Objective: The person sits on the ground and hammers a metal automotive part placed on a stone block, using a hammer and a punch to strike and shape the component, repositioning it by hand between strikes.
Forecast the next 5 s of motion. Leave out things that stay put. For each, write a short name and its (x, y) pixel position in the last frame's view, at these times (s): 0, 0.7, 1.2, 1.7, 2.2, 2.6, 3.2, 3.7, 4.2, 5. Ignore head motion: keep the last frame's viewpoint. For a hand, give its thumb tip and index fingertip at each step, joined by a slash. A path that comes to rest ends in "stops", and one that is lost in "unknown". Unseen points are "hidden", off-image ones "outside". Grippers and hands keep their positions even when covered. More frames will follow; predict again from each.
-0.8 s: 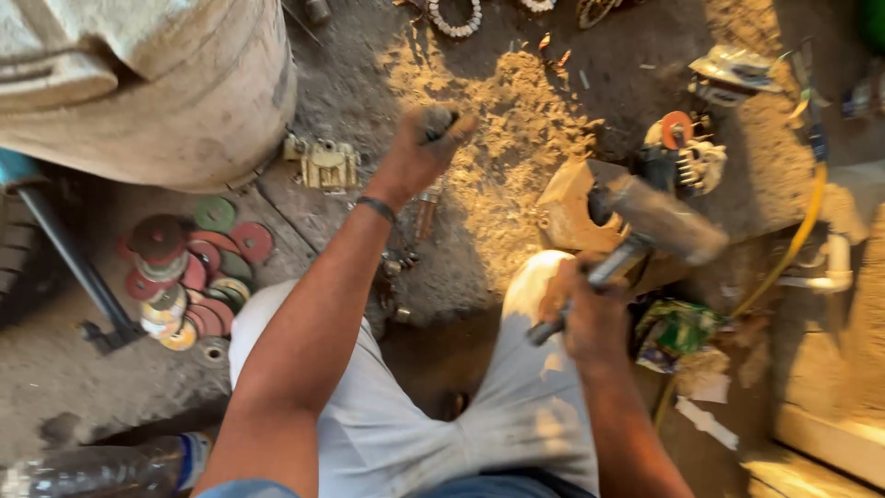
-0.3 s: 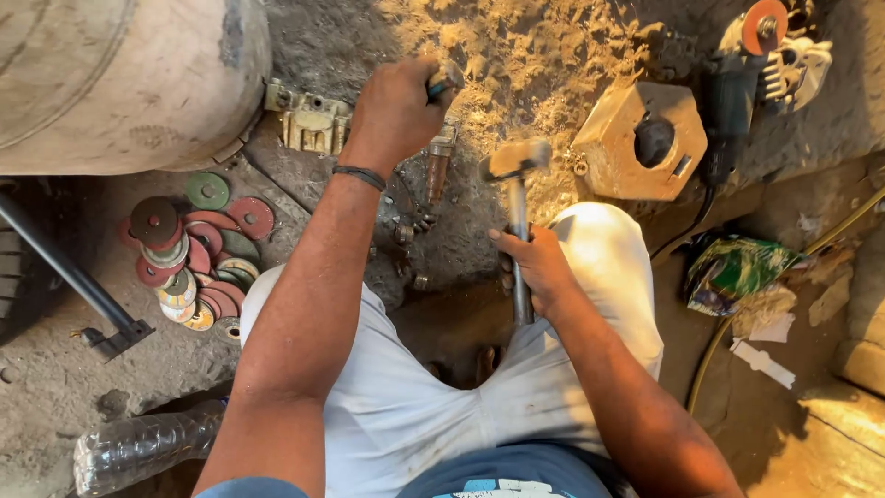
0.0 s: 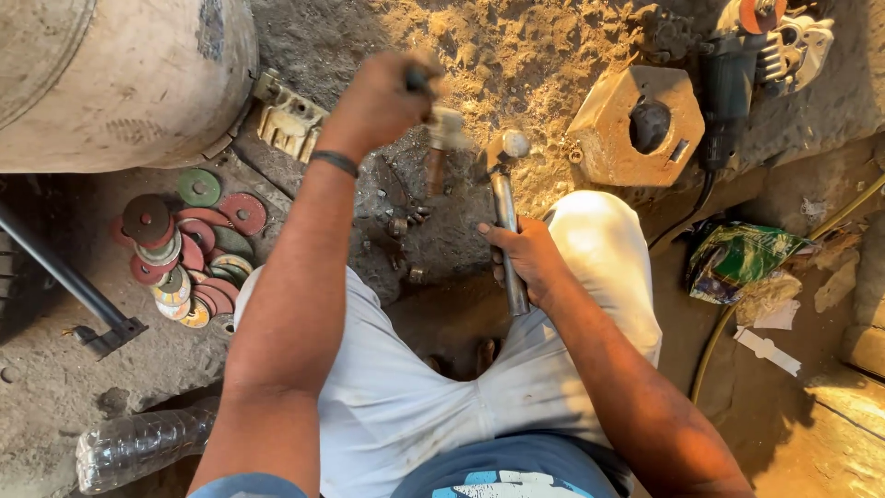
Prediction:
metal-handled hammer: (505, 202) (546, 182) (536, 185) (589, 177) (607, 139) hidden hidden hidden (865, 97) (692, 140)
steel punch: (419, 79) (436, 81) (443, 96) (491, 106) (512, 95) (530, 95) (525, 89) (528, 89) (531, 88) (539, 93)
left hand: (438, 93)/(443, 74) (457, 83)/(443, 88) (492, 88)/(480, 90) (527, 107)/(514, 113) (537, 107)/(523, 77) (551, 109)/(537, 77) (556, 103)/(541, 85) (556, 101)/(539, 111) (551, 104)/(533, 76) (547, 112)/(524, 111)
right hand: (483, 229)/(497, 239) (511, 207)/(516, 222) (502, 212)/(515, 224) (537, 212)/(548, 222) (588, 161)/(598, 180) (790, 103)/(789, 129) (743, 149)/(748, 156) outside (706, 218)/(702, 250) (747, 219)/(763, 256)

